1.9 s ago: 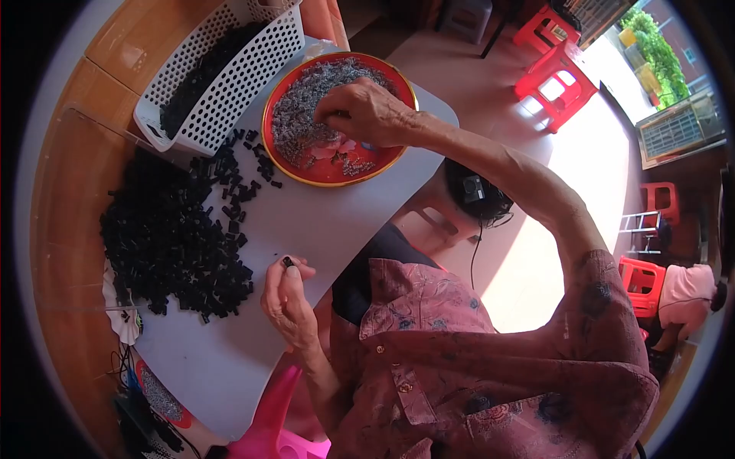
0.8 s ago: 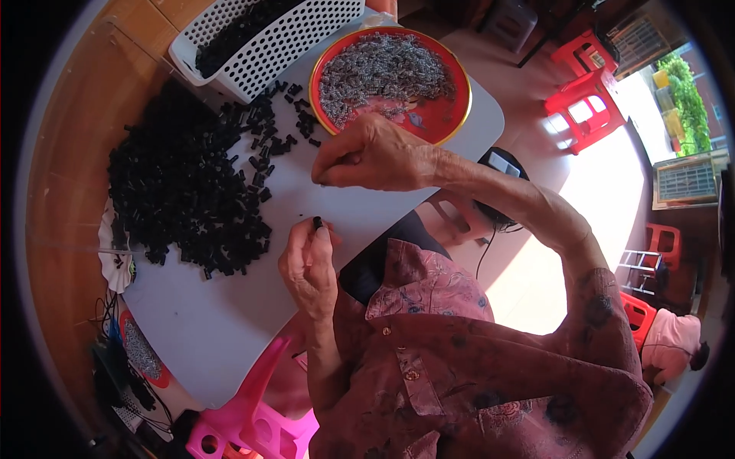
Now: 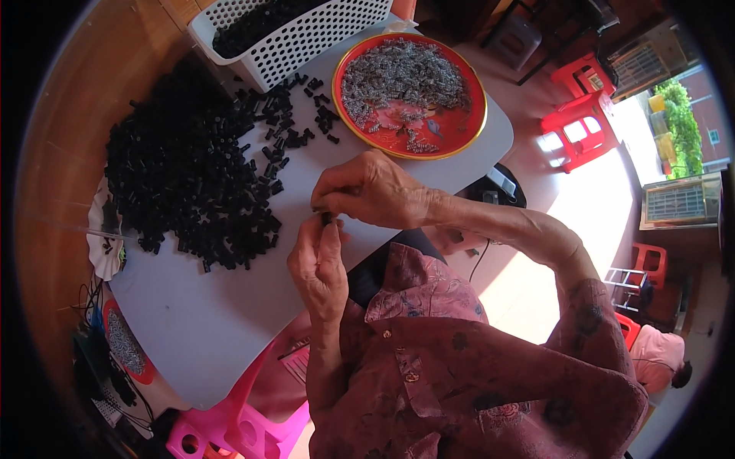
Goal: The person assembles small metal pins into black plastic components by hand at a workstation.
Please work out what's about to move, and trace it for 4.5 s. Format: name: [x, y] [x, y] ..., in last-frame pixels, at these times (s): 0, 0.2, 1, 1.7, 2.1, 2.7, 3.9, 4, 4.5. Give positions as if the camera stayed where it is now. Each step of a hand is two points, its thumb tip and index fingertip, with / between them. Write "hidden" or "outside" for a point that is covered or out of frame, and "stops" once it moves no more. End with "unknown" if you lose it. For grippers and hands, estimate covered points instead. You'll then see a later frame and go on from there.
small black plastic cap: hidden hidden [329, 198] [332, 212] [332, 214] [328, 209] hidden hidden hidden
left hand: [331, 225]/[334, 221] [333, 226]/[333, 218] [336, 225]/[334, 218] [335, 227]/[333, 220] [336, 225]/[334, 221] [328, 222]/[331, 218] [312, 232]/[338, 224] [311, 230]/[338, 223] [318, 225]/[334, 217]
right hand: [325, 210]/[323, 206] [331, 154]/[332, 147] [328, 188]/[327, 190] [331, 207]/[326, 207] [334, 211]/[329, 206] [347, 233]/[315, 200] [271, 53]/[278, 31] [270, 81]/[269, 62] [275, 157]/[269, 149]

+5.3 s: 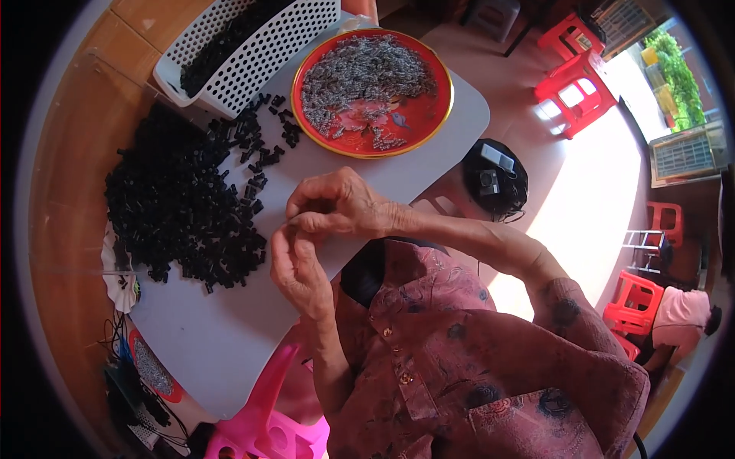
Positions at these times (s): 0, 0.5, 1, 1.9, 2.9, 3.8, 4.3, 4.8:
small black plastic cap: hidden hidden hidden hidden hidden [280, 189] [316, 194] hidden
right hand: [300, 221]/[297, 216] [357, 125]/[347, 119] [373, 113]/[366, 110] [355, 120]/[363, 112] [310, 224]/[293, 222] [294, 182]/[283, 179] [325, 196]/[312, 191] [318, 197]/[305, 191]

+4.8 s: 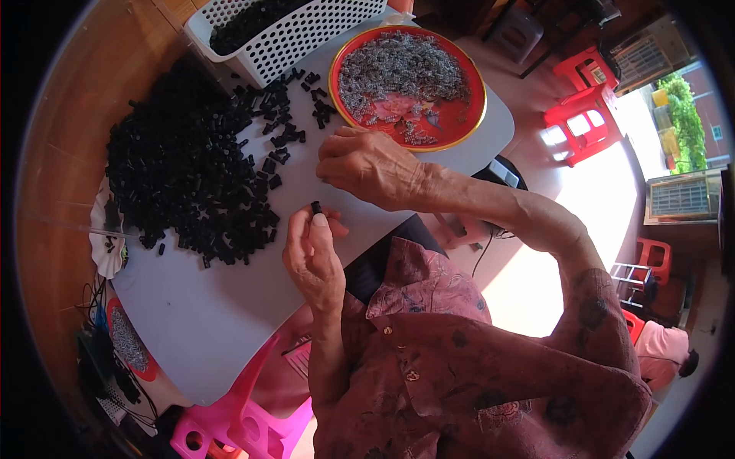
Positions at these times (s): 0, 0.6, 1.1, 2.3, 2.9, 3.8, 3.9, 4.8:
small black plastic tube: [316, 208] [320, 206] [319, 206] [262, 294] [281, 269] [315, 225] [318, 223] [321, 220]
small black plastic cap: hidden hidden hidden [334, 182] [329, 193] [320, 212] stops
left hand: [318, 216]/[325, 210] [321, 215]/[327, 208] [322, 213]/[326, 204] [262, 301]/[270, 293] [189, 239]/[195, 231] [316, 235]/[324, 228] [318, 233]/[325, 225] [323, 228]/[327, 220]
right hand: [342, 181]/[330, 173] [339, 178]/[337, 168] [349, 180]/[342, 173] [351, 178]/[346, 171] [340, 193]/[325, 185] [320, 204]/[313, 202] stops

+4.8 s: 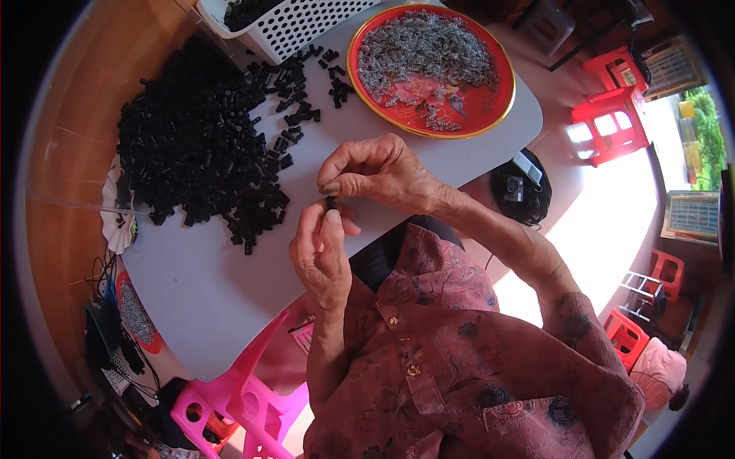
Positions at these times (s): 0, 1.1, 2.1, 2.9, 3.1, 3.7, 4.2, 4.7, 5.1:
small black plastic tube: [331, 204] [328, 200] [312, 142] hidden hidden hidden hidden hidden hidden
small black plastic cap: [331, 196] [324, 189] [314, 128] hidden hidden hidden hidden hidden hidden
small black plastic tube: hidden hidden hidden [252, 249] [253, 252] [312, 219] [302, 223] [308, 216] [312, 209]
left hand: [332, 213]/[337, 205] [323, 207]/[328, 201] [316, 214]/[343, 205] [257, 257]/[243, 245] [258, 259]/[248, 248] [314, 228]/[308, 212] [315, 223]/[300, 212] [323, 214]/[309, 204] [317, 214]/[312, 202]
right hand: [333, 189]/[325, 187] [343, 216]/[314, 185] [314, 154]/[305, 122] [309, 202]/[290, 191] [321, 213]/[302, 202] [320, 212]/[315, 212] [318, 224]/[319, 212] [321, 214]/[327, 204] [401, 105]/[396, 98]

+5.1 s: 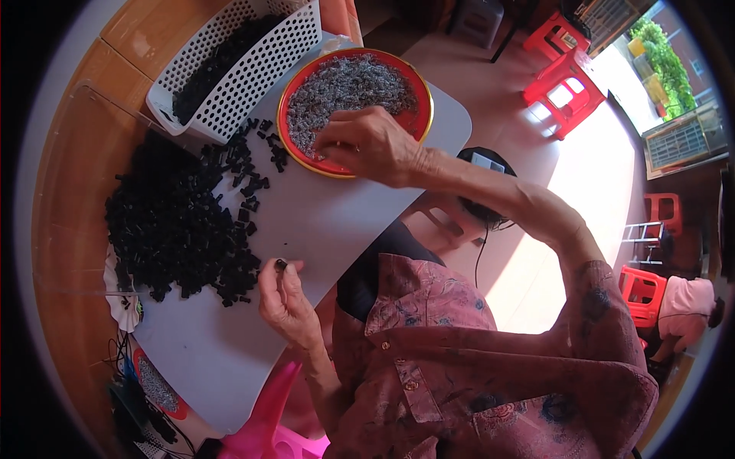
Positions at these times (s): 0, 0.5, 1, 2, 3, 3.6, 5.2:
small black plastic tube: [280, 265] [282, 264] [284, 265] [286, 261] [293, 264] [249, 263] [286, 255]
left hand: [284, 268]/[279, 259] [287, 268]/[282, 256] [289, 268]/[285, 257] [291, 265]/[285, 253] [295, 273]/[287, 258] [250, 271]/[250, 258] [284, 259]/[288, 250]
right hand: [327, 158]/[321, 152] [340, 145]/[339, 144] [344, 131]/[343, 131] [284, 254]/[279, 251] [288, 256]/[286, 250] [265, 228]/[252, 223] [287, 245]/[280, 244]

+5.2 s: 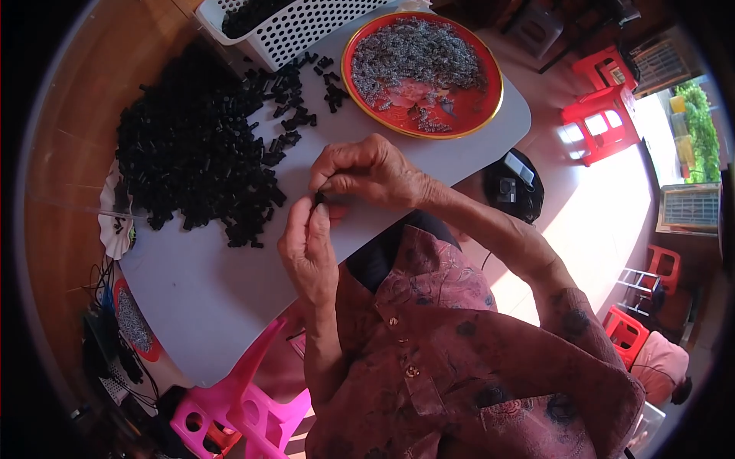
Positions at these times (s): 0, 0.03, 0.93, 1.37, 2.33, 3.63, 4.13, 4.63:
left hand: [317, 205]/[320, 197] [318, 205]/[320, 198] [322, 205]/[330, 195] [309, 202]/[315, 192] [308, 202]/[324, 198] [314, 207]/[338, 202] [317, 205]/[335, 199] [315, 196]/[312, 183]
right hand: [325, 190]/[317, 188] [325, 191]/[317, 188] [334, 198]/[321, 194] [330, 217]/[304, 183] [331, 221]/[317, 190] [275, 49]/[278, 40] [301, 88]/[295, 85] [322, 178]/[313, 171]

